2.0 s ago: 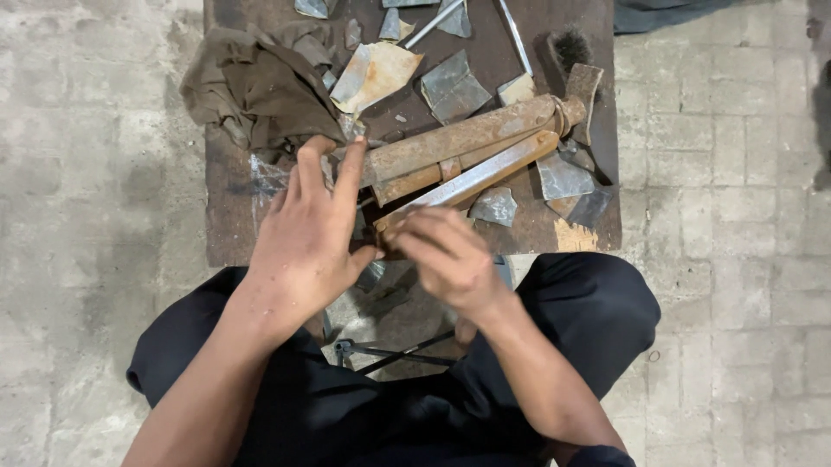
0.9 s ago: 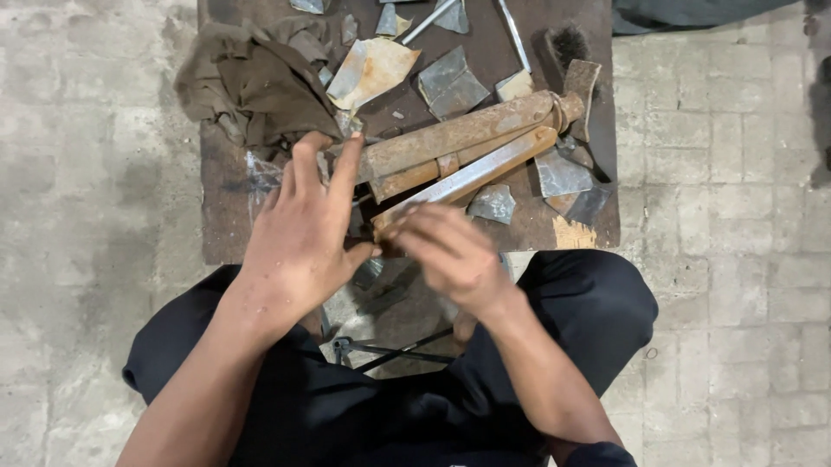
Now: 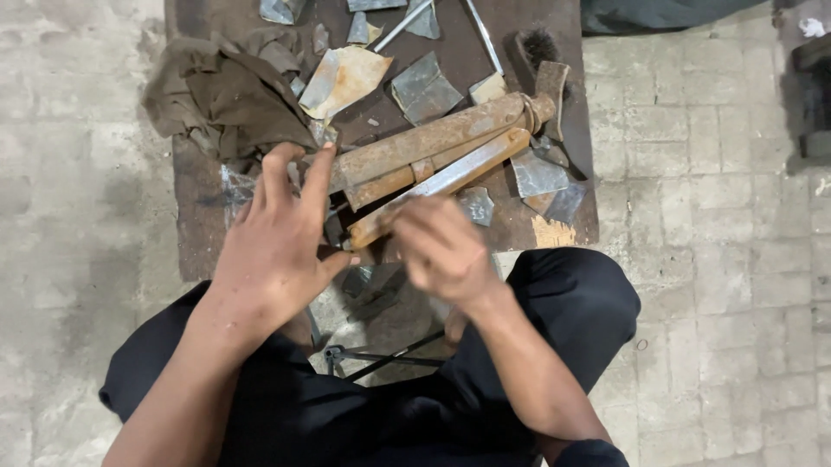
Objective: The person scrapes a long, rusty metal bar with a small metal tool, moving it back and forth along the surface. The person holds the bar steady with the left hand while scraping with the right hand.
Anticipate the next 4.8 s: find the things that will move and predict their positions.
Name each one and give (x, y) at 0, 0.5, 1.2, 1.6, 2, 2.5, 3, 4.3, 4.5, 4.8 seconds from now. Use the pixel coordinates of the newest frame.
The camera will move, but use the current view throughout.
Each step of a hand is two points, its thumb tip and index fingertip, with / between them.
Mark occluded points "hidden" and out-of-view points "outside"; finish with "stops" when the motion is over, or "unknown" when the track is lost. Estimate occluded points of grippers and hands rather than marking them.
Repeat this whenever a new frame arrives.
small brownish scraping piece: (387, 221) (466, 169) (524, 138) (528, 133) (506, 166) (522, 145) (514, 160) (514, 154) (527, 139) (532, 137)
left hand: (362, 265)/(328, 149) (355, 260)/(334, 153) (367, 260)/(332, 150) (375, 250)/(334, 159) (374, 257)/(336, 162) (370, 256)/(335, 162) (377, 257)/(338, 169) (377, 256)/(335, 158) stops
right hand: (404, 230)/(390, 226) (482, 168)/(474, 166) (522, 153)/(522, 146) (541, 147)/(531, 135) (518, 173)/(506, 165) (526, 151)/(525, 147) (520, 164)/(515, 160) (520, 162)/(513, 157) (537, 149)/(529, 141) (546, 151)/(528, 142)

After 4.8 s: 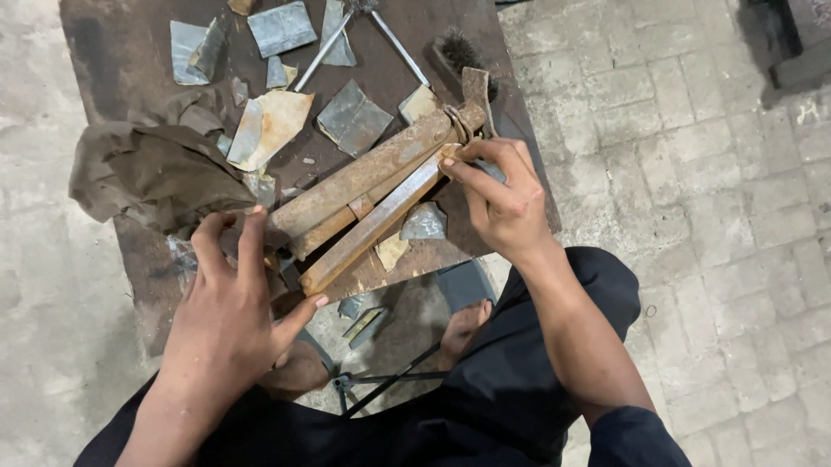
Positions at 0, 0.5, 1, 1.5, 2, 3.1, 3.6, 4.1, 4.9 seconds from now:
small brownish scraping piece: (451, 153) (450, 152) (449, 155) (444, 168) (452, 166) (456, 150) (446, 171) (449, 162) (453, 152)
right hand: (469, 163)/(447, 159) (464, 163)/(448, 160) (467, 168)/(443, 164) (452, 175)/(442, 172) (458, 165)/(452, 169) (480, 151)/(462, 154) (453, 174)/(446, 168) (454, 165)/(449, 162) (484, 153)/(459, 155)

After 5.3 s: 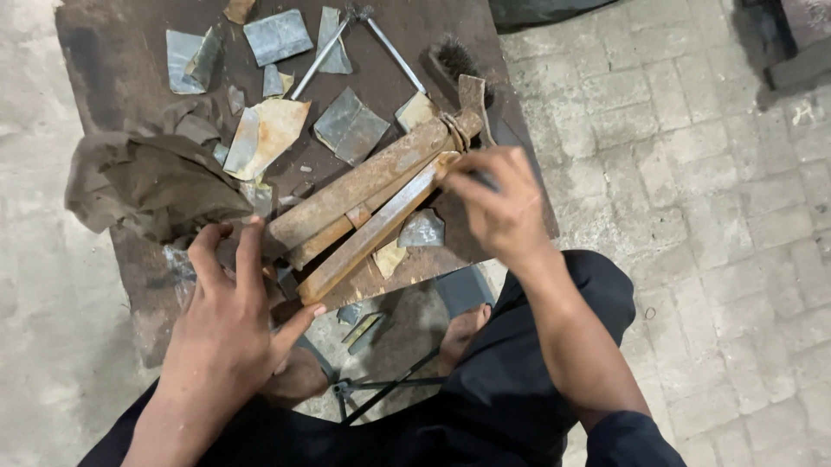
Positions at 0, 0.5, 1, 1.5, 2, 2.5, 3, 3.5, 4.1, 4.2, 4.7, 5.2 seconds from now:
small brownish scraping piece: (445, 173) (452, 161) (446, 173) (427, 184) (437, 173) (435, 174) (422, 186) (445, 166) (449, 167) (466, 153) (455, 158) (460, 159)
right hand: (456, 173)/(443, 173) (484, 159)/(458, 163) (456, 179)/(445, 177) (429, 183)/(430, 181) (444, 172)/(434, 175) (456, 178)/(432, 178) (433, 194)/(415, 190) (459, 174)/(443, 171) (452, 169)/(452, 166) (476, 155)/(472, 152) (472, 161)/(457, 157) (483, 163)/(463, 161)

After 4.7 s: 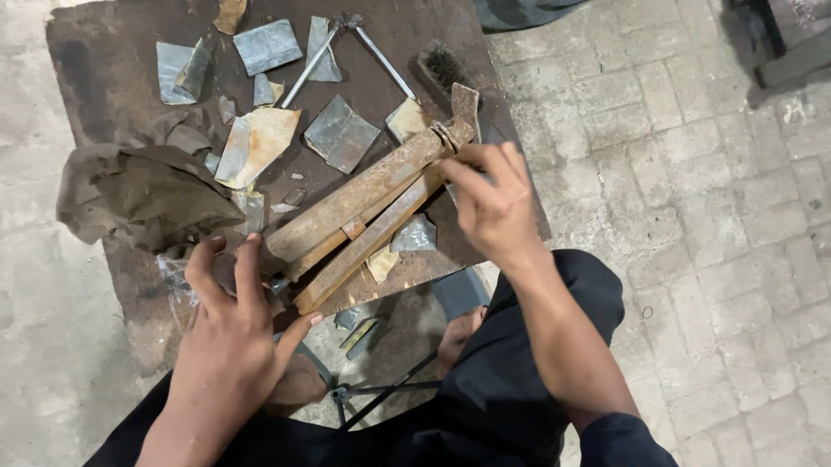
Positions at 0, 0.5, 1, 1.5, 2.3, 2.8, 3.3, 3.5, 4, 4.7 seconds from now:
right hand: (461, 164)/(446, 161) (471, 166)/(452, 165) (467, 165)/(456, 160) (471, 163)/(457, 157) (470, 160)/(461, 158) (459, 170)/(454, 166) (462, 166)/(457, 164) (463, 164)/(459, 162) (460, 171)/(454, 164) (448, 178)/(444, 173)

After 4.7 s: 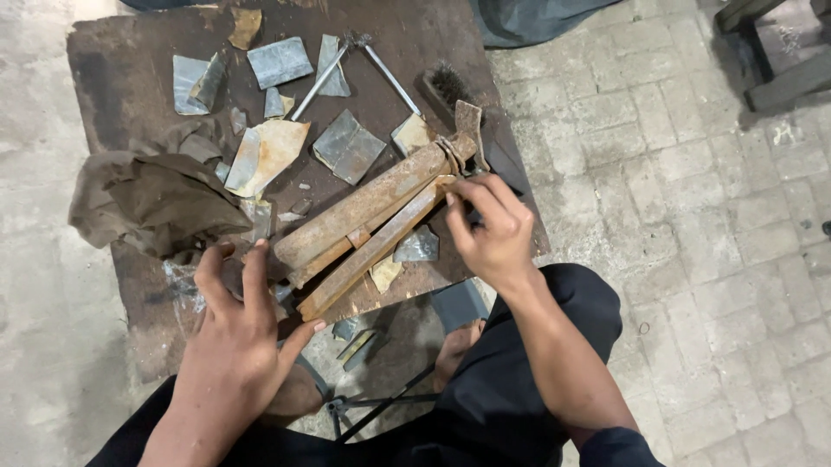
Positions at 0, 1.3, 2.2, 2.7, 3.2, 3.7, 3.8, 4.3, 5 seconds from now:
right hand: (452, 191)/(449, 186) (458, 182)/(457, 180) (459, 180)/(452, 175) (461, 183)/(441, 182) (453, 183)/(435, 180) (462, 173)/(451, 169) (448, 184)/(433, 183) (471, 178)/(451, 169) (447, 187)/(433, 186)

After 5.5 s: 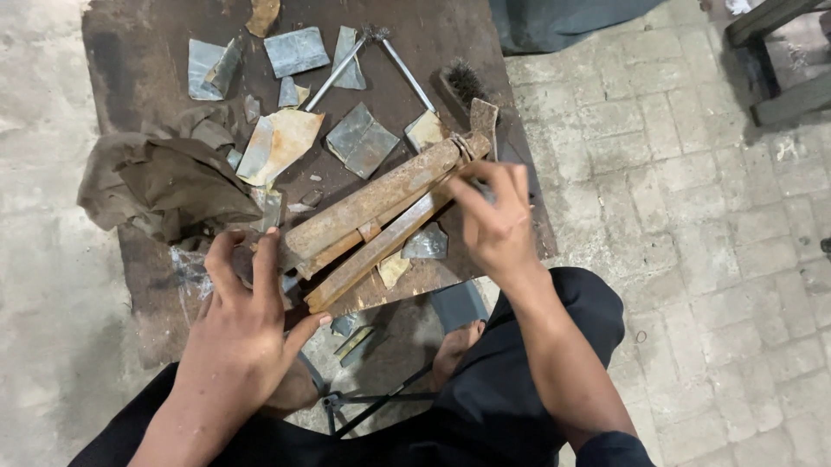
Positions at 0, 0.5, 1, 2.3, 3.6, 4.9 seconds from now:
small brownish scraping piece: (448, 182) (459, 176) (482, 175) (461, 167) (442, 185) (469, 166)
right hand: (476, 184)/(451, 176) (482, 176)/(457, 173) (486, 176)/(481, 171) (462, 172)/(458, 167) (467, 185)/(444, 186) (494, 168)/(473, 166)

